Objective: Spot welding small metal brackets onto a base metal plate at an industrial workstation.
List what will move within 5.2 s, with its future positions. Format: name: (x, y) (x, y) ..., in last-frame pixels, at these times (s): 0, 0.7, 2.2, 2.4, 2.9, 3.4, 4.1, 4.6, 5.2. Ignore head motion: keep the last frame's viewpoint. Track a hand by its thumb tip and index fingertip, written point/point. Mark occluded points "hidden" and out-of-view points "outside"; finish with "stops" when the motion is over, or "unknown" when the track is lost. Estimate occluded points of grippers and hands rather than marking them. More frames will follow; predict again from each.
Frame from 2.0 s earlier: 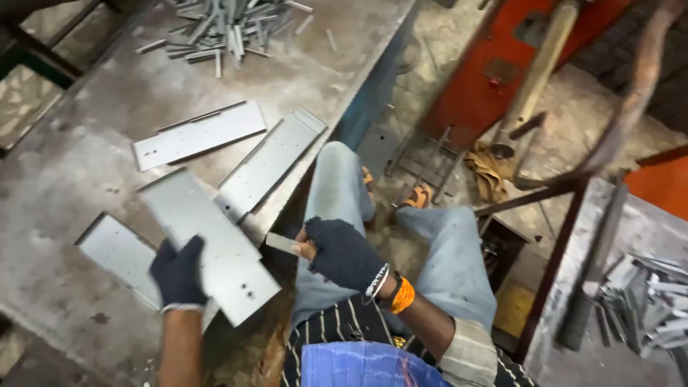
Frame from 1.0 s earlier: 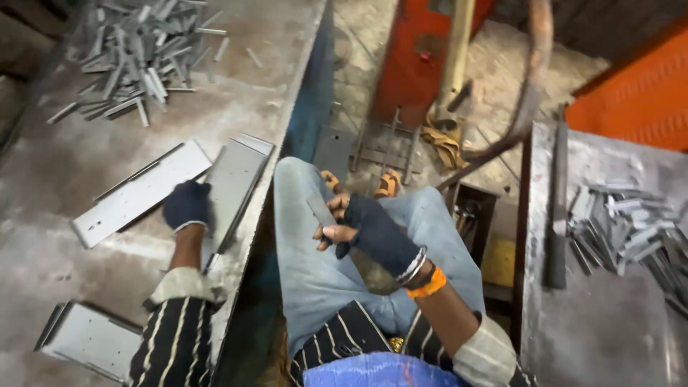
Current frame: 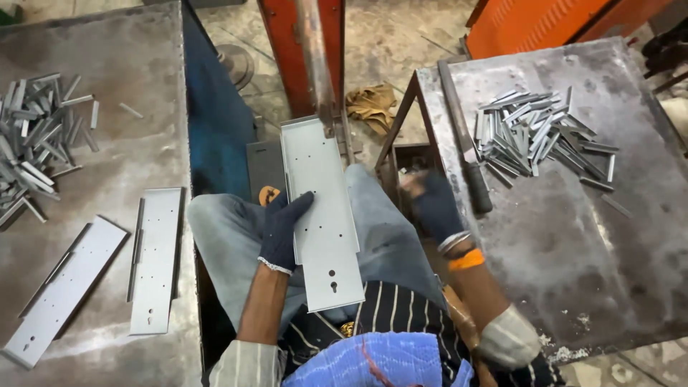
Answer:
grey metal base plate: (321, 213) (402, 184) (384, 188) (387, 191) (382, 190) (379, 187) (404, 197) (390, 193) (291, 187)
small metal bracket: hidden hidden (384, 187) (398, 190) (396, 190) (393, 199) (430, 188) (421, 182) (334, 155)
left hand: (309, 199)/(313, 190) (368, 175)/(370, 166) (379, 195)/(375, 183) (382, 197)/(377, 185) (378, 198)/(372, 186) (378, 197)/(368, 184) (395, 201)/(386, 186) (384, 199)/(370, 173) (293, 179)/(284, 161)
right hand: (411, 183)/(406, 186) (505, 155)/(517, 151) (393, 203)/(393, 192) (402, 197)/(408, 181) (401, 203)/(406, 193) (403, 199)/(409, 199) (429, 189)/(442, 170) (419, 202)/(420, 175) (333, 179)/(344, 181)

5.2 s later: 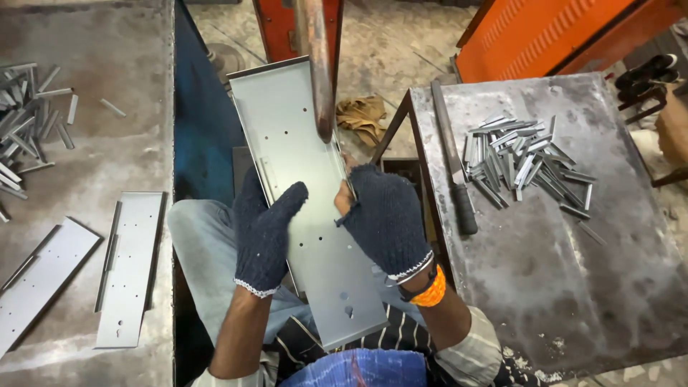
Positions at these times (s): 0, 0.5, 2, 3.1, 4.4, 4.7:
grey metal base plate: (308, 202) (305, 200) (303, 173) outside hidden hidden
grey metal base plate: (130, 269) (130, 269) (130, 269) (130, 269) (289, 225) (364, 229)
flat metal strip: hidden hidden hidden (129, 339) (320, 196) (420, 190)
left hand: (299, 189)/(290, 170) (298, 188)/(289, 166) (294, 146)/(290, 121) outside (278, 208)/(272, 195) (362, 208)/(360, 195)
right hand: (340, 192)/(351, 195) (335, 193)/(347, 194) (340, 199)/(348, 189) (139, 346)/(160, 328) (320, 205)/(323, 206) (415, 196)/(419, 205)

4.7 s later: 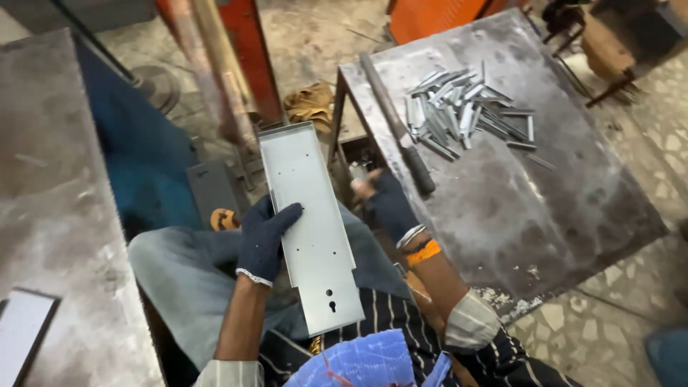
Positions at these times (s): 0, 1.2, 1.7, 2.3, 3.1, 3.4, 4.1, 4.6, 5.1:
grey metal base plate: (310, 228) (280, 232) (284, 237) (282, 239) (251, 233) (232, 234) (198, 241) (204, 224) (205, 213)
flat metal strip: (359, 174) (432, 152) (428, 159) hidden hidden hidden hidden hidden hidden
small metal bracket: hidden hidden hidden (431, 159) (262, 213) (241, 232) (241, 200) (240, 172) (239, 156)
left hand: (298, 209)/(296, 195) (259, 216)/(260, 211) (262, 217)/(261, 206) (262, 221)/(265, 212) (255, 232)/(254, 222) (246, 237)/(244, 229) (228, 240)/(207, 222) (209, 207)/(199, 184) (215, 193)/(202, 170)
right hand: (354, 183)/(363, 189) (438, 156)/(458, 147) (437, 165)/(451, 161) (439, 176)/(457, 171) (268, 222)/(270, 212) (254, 247)/(241, 229) (248, 217)/(236, 185) (241, 188)/(255, 190) (247, 175)/(265, 181)

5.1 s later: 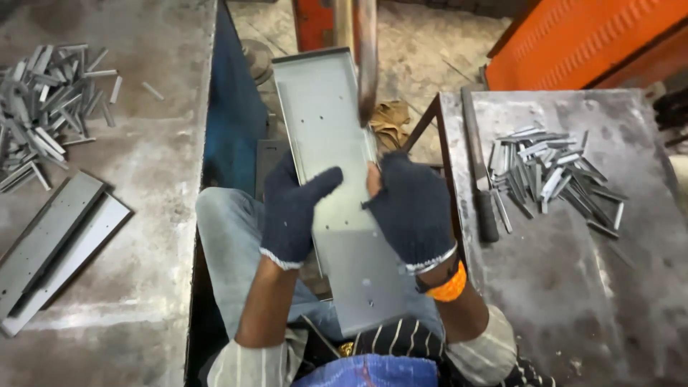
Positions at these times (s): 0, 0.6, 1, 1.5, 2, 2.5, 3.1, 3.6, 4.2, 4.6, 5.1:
grey metal base plate: (338, 191) (328, 153) (330, 187) (193, 248) outside outside outside outside hidden hidden hidden
grey metal base plate: (46, 241) (46, 241) (46, 241) (46, 241) (46, 241) (46, 241) (167, 282) (160, 227) (278, 219) (339, 221) (344, 230)
flat metal strip: hidden hidden hidden hidden (147, 314) (159, 292) (187, 257) (234, 191) (354, 190) hidden hidden
small metal bracket: (371, 148) (366, 151) (368, 179) hidden hidden hidden hidden hidden hidden hidden hidden
left hand: (338, 175)/(330, 151) (321, 133)/(321, 121) (325, 174)/(324, 152) (206, 228)/(187, 208) outside (122, 294)/(70, 290) (213, 264)/(183, 252) (135, 229)/(126, 219) (223, 194)/(266, 176) (320, 198)/(327, 195) (328, 201)/(333, 199)
right hand: (372, 168)/(383, 179) (364, 182)/(371, 175) (370, 219)/(374, 207) (254, 241)/(269, 237) (164, 318)/(167, 312) (171, 297)/(171, 293) (197, 262)/(200, 260) (243, 202)/(244, 200) (354, 200)/(354, 197) (492, 204)/(512, 208) (506, 216)/(521, 215)

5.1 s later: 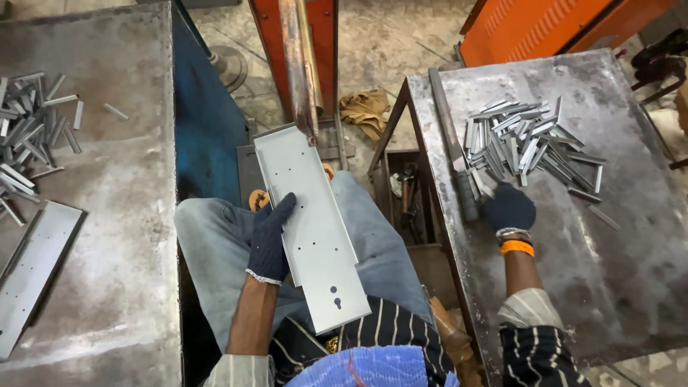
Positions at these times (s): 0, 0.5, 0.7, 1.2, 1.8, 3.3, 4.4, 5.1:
grey metal base plate: (312, 228) (302, 221) (295, 220) (270, 225) (263, 225) (271, 206) (256, 159) (244, 197)
small metal bracket: (483, 185) (397, 193) (310, 208) (281, 206) (302, 195) (317, 161) (311, 152) (295, 176)
left hand: (290, 200)/(297, 198) (289, 205)/(293, 196) (298, 211)/(299, 204) (283, 217)/(282, 208) (274, 216)/(272, 203) (286, 191)/(283, 171) (271, 147)/(271, 127) (251, 177)/(260, 164)
right hand: (481, 196)/(496, 193) (397, 191)/(404, 188) (309, 215)/(318, 205) (289, 211)/(291, 205) (300, 204)/(308, 200) (313, 185)/(325, 189) (316, 176)/(322, 169) (288, 192)/(312, 197)

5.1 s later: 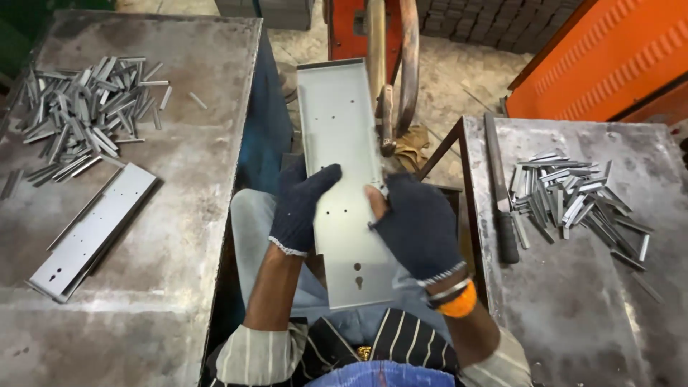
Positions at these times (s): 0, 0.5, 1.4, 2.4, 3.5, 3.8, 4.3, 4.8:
grey metal base plate: hidden hidden hidden (149, 233) (177, 238) stops
grey metal base plate: (346, 185) (212, 235) (101, 370) (101, 370) (101, 370) (101, 370) (101, 370) hidden
grey metal base plate: (92, 230) (92, 230) (92, 230) (143, 224) (168, 230) (149, 200) (265, 214) (387, 226)
flat metal strip: hidden hidden (179, 261) (199, 232) (216, 228) (229, 214) (300, 204) (506, 219)
left hand: (337, 171)/(343, 162) (201, 227)/(195, 220) (131, 280)/(87, 285) (183, 233)/(170, 231) (182, 217)/(152, 227) (142, 199)/(124, 215) (253, 196)/(251, 183) (369, 199)/(372, 195)
right hand: (370, 190)/(389, 200) (256, 231)/(268, 226) (188, 266)/(188, 260) (204, 235)/(206, 236) (221, 230)/(224, 230) (234, 216)/(232, 216) (302, 203)/(305, 222) (510, 221)/(496, 236)

